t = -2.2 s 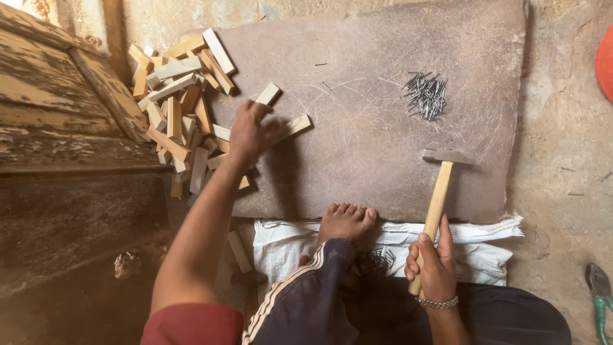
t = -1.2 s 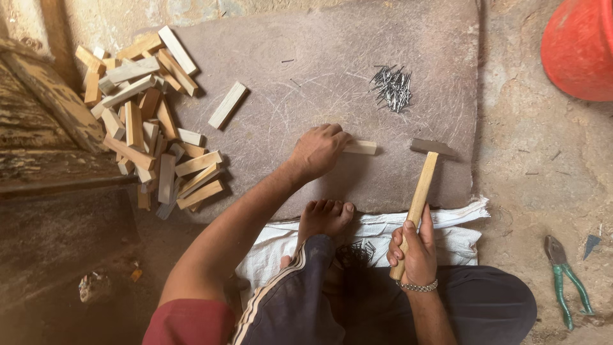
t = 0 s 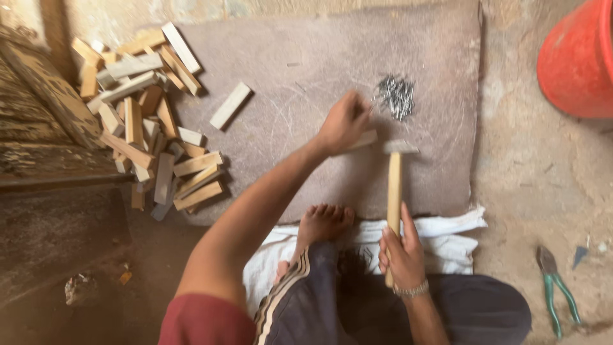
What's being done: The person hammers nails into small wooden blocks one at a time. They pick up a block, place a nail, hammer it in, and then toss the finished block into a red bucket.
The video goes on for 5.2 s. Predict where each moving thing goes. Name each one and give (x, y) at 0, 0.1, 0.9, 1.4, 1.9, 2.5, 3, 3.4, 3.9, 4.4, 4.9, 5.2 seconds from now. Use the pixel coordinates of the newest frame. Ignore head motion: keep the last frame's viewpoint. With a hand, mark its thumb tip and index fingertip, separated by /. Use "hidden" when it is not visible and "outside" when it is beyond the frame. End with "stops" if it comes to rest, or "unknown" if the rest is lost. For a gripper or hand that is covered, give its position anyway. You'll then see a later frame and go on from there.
wooden-handled hammer: (395, 201) (400, 207) (405, 207) (416, 178) (450, 195) (419, 201) (425, 204) (426, 207) (428, 206) (384, 178) (409, 214) (409, 208)
pale wooden block: (358, 142) (358, 142) (366, 136) (363, 140) (362, 139) (358, 134) (337, 151) (363, 143) (363, 143) (363, 143) (342, 139) (342, 136)
left hand: (368, 114)/(366, 110) (362, 123)/(362, 116) (370, 131)/(373, 126) (373, 139)/(371, 106) (355, 141)/(360, 103) (364, 141)/(363, 118) (336, 160)/(337, 138) (375, 127)/(373, 124) (383, 118)/(385, 115) (345, 152)/(352, 147) (366, 132)/(371, 127) (363, 129)/(369, 124)
right hand: (385, 230)/(402, 205) (390, 234)/(408, 210) (395, 235)/(411, 211) (399, 222)/(424, 202) (415, 233)/(451, 227) (403, 237)/(427, 215) (407, 232)/(433, 210) (406, 233)/(433, 211) (409, 233)/(435, 213) (375, 213)/(393, 188) (394, 242)/(418, 217) (395, 239)/(417, 214)

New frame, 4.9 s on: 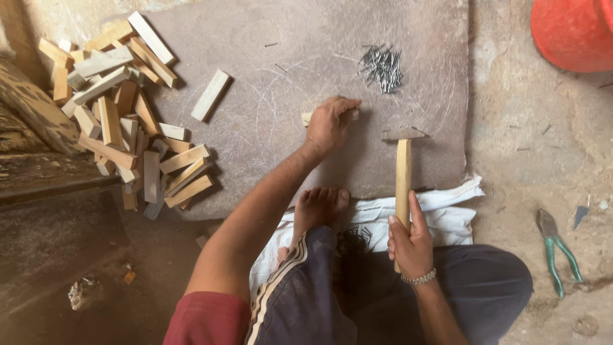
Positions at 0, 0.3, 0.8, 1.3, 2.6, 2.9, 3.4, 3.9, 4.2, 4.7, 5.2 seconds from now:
wooden-handled hammer: (403, 189) (403, 183) (402, 182) (381, 148) (402, 174) (402, 172) (401, 179) (407, 178) (405, 181) (405, 181) (372, 173)
pale wooden block: (329, 117) (330, 113) (328, 114) (326, 115) (445, 51) outside hidden hidden hidden hidden hidden
pale block with orange side: (211, 95) (211, 95) (211, 95) (211, 95) (211, 95) (211, 95) (211, 74) (335, 125) stops
left hand: (354, 107)/(359, 102) (351, 105)/(357, 99) (354, 106)/(358, 100) (356, 114)/(347, 78) (439, 75)/(432, 63) (489, 64)/(480, 4) (214, 81)/(205, 78) (327, 125)/(335, 118) (340, 77)/(340, 87) (362, 70)/(357, 76) (339, 119)/(340, 117)
right hand: (390, 218)/(412, 191) (390, 216)/(412, 187) (389, 216)/(410, 189) (373, 188)/(391, 160) (388, 209)/(410, 184) (390, 210)/(410, 183) (388, 209)/(407, 184) (394, 208)/(414, 183) (392, 211)/(413, 186) (392, 212)/(413, 188) (363, 209)/(382, 179)

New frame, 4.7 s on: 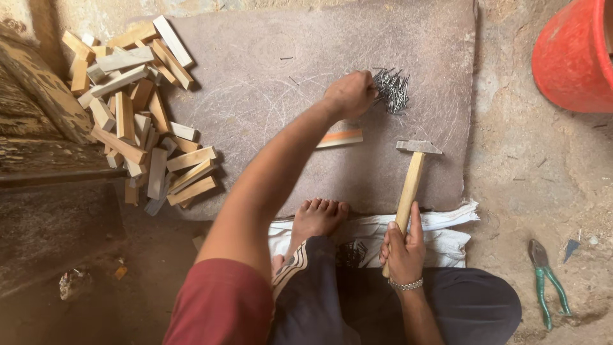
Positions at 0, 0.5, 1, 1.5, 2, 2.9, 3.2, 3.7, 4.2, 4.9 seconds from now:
wooden-handled hammer: (407, 196) (375, 186) (391, 196) (388, 195) (382, 172) (400, 188) (412, 199) (411, 194) (413, 193) (390, 191)
pale block with orange side: (338, 138) (338, 138) (332, 137) (329, 136) (324, 138) (337, 135) (321, 149) (340, 133) stops
left hand: (372, 89)/(367, 94) (347, 133)/(348, 131) (349, 129)/(353, 125) (349, 131)/(354, 127) (351, 138)/(344, 107) (349, 134)/(350, 119) (310, 126)/(298, 125) (331, 143)/(329, 128) (393, 108)/(385, 110) (346, 126)/(344, 124)
right hand: (392, 226)/(414, 204) (365, 220)/(384, 193) (376, 227)/(398, 200) (374, 228)/(396, 202) (369, 213)/(389, 187) (387, 227)/(408, 202) (393, 229)/(418, 206) (391, 226)/(417, 203) (393, 226)/(420, 203) (379, 223)/(398, 198)

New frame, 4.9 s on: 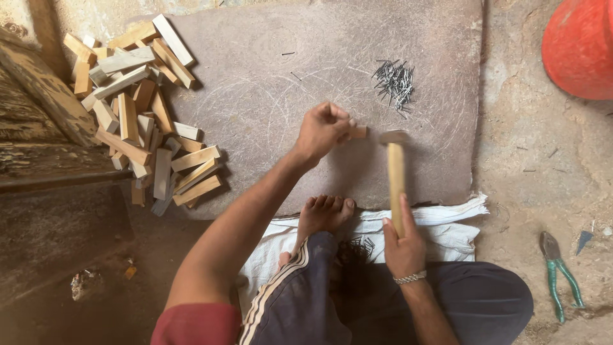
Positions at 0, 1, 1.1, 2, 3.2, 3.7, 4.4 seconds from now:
wooden-handled hammer: (397, 186) (406, 197) (406, 198) (381, 165) (416, 176) (405, 186) (400, 187)
pale block with orange side: (349, 132) (339, 123) (339, 124) (319, 127) outside hidden hidden
left hand: (351, 121)/(348, 119) (356, 121)/(359, 116) (356, 122)/(359, 116) (355, 126)/(351, 94) (512, 58)/(495, 67) (280, 113)/(271, 97) (193, 82)/(199, 93)
right hand: (385, 219)/(405, 193) (391, 228)/(414, 202) (391, 229)/(414, 203) (377, 207)/(392, 180) (396, 210)/(424, 190) (387, 220)/(411, 196) (382, 217)/(405, 195)

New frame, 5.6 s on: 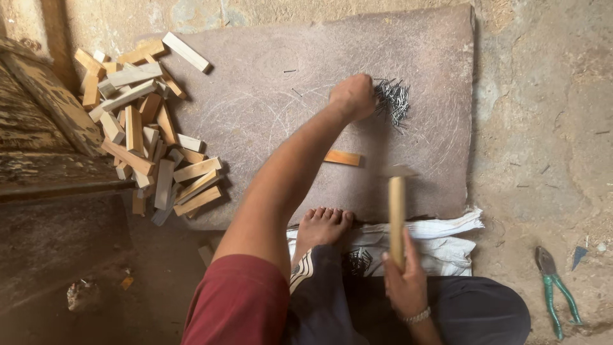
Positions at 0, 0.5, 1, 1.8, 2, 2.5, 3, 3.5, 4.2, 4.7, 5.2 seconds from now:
wooden-handled hammer: (397, 220) (387, 200) (394, 206) (393, 201) (389, 197) (383, 172) (385, 191) (406, 205) (411, 204) (404, 205) (387, 203)
orange-brown wooden block: (340, 157) (340, 157) (350, 143) (345, 142) (343, 147) (341, 141) (345, 141) (331, 154) (321, 136) (321, 136) (334, 136)
left hand: (373, 93)/(370, 92) (369, 93)/(364, 94) (354, 139)/(355, 133) (356, 138)/(355, 133) (356, 141)/(356, 130) (353, 142)/(342, 104) (340, 142)/(339, 109) (318, 138)/(299, 134) (382, 117)/(370, 121) (381, 123)/(373, 123) (356, 129)/(358, 122)
right hand: (385, 251)/(404, 228) (377, 237)/(397, 209) (380, 236)/(403, 209) (379, 232)/(403, 205) (380, 231)/(402, 203) (378, 217)/(395, 190) (377, 230)/(395, 204) (390, 239)/(412, 215) (392, 235)/(417, 212) (388, 237)/(412, 212) (377, 234)/(396, 206)

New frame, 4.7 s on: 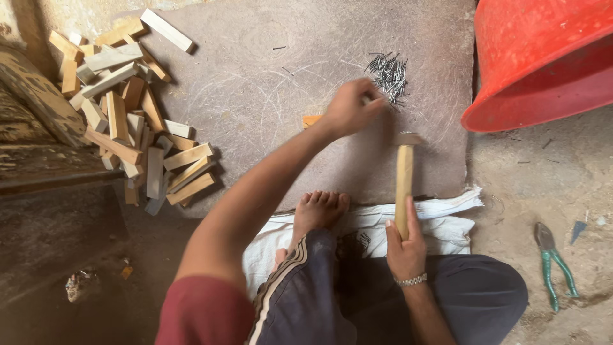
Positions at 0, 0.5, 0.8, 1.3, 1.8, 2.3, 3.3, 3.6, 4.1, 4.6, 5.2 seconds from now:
wooden-handled hammer: (403, 188) (386, 187) (393, 194) (391, 194) (387, 161) (390, 146) (403, 183) (397, 180) (402, 173) (392, 199) (395, 176)
orange-brown wooden block: (318, 121) (330, 119) (335, 119) (328, 121) (324, 121) (323, 121) (379, 117) outside outside outside hidden
red plastic bucket: (542, 61) (542, 61) (542, 61) (542, 61) (542, 61) (542, 61) (542, 61) (542, 61) outside (594, 29) (492, 67)
left hand: (379, 103)/(370, 105) (353, 112)/(355, 103) (353, 110)/(353, 106) (355, 112)/(358, 109) (354, 117)/(351, 92) (352, 116)/(340, 82) (355, 130)/(351, 123) (556, 116)/(529, 131) (516, 79)/(495, 69) (545, 64)/(519, 89) (188, 53)/(183, 24)
right hand: (387, 221)/(412, 195) (377, 218)/(396, 189) (379, 230)/(400, 203) (379, 228)/(399, 201) (380, 204)/(401, 175) (382, 193)/(403, 164) (389, 209)/(409, 182) (385, 207)/(401, 182) (387, 190)/(418, 168) (386, 212)/(401, 187) (385, 209)/(404, 182)

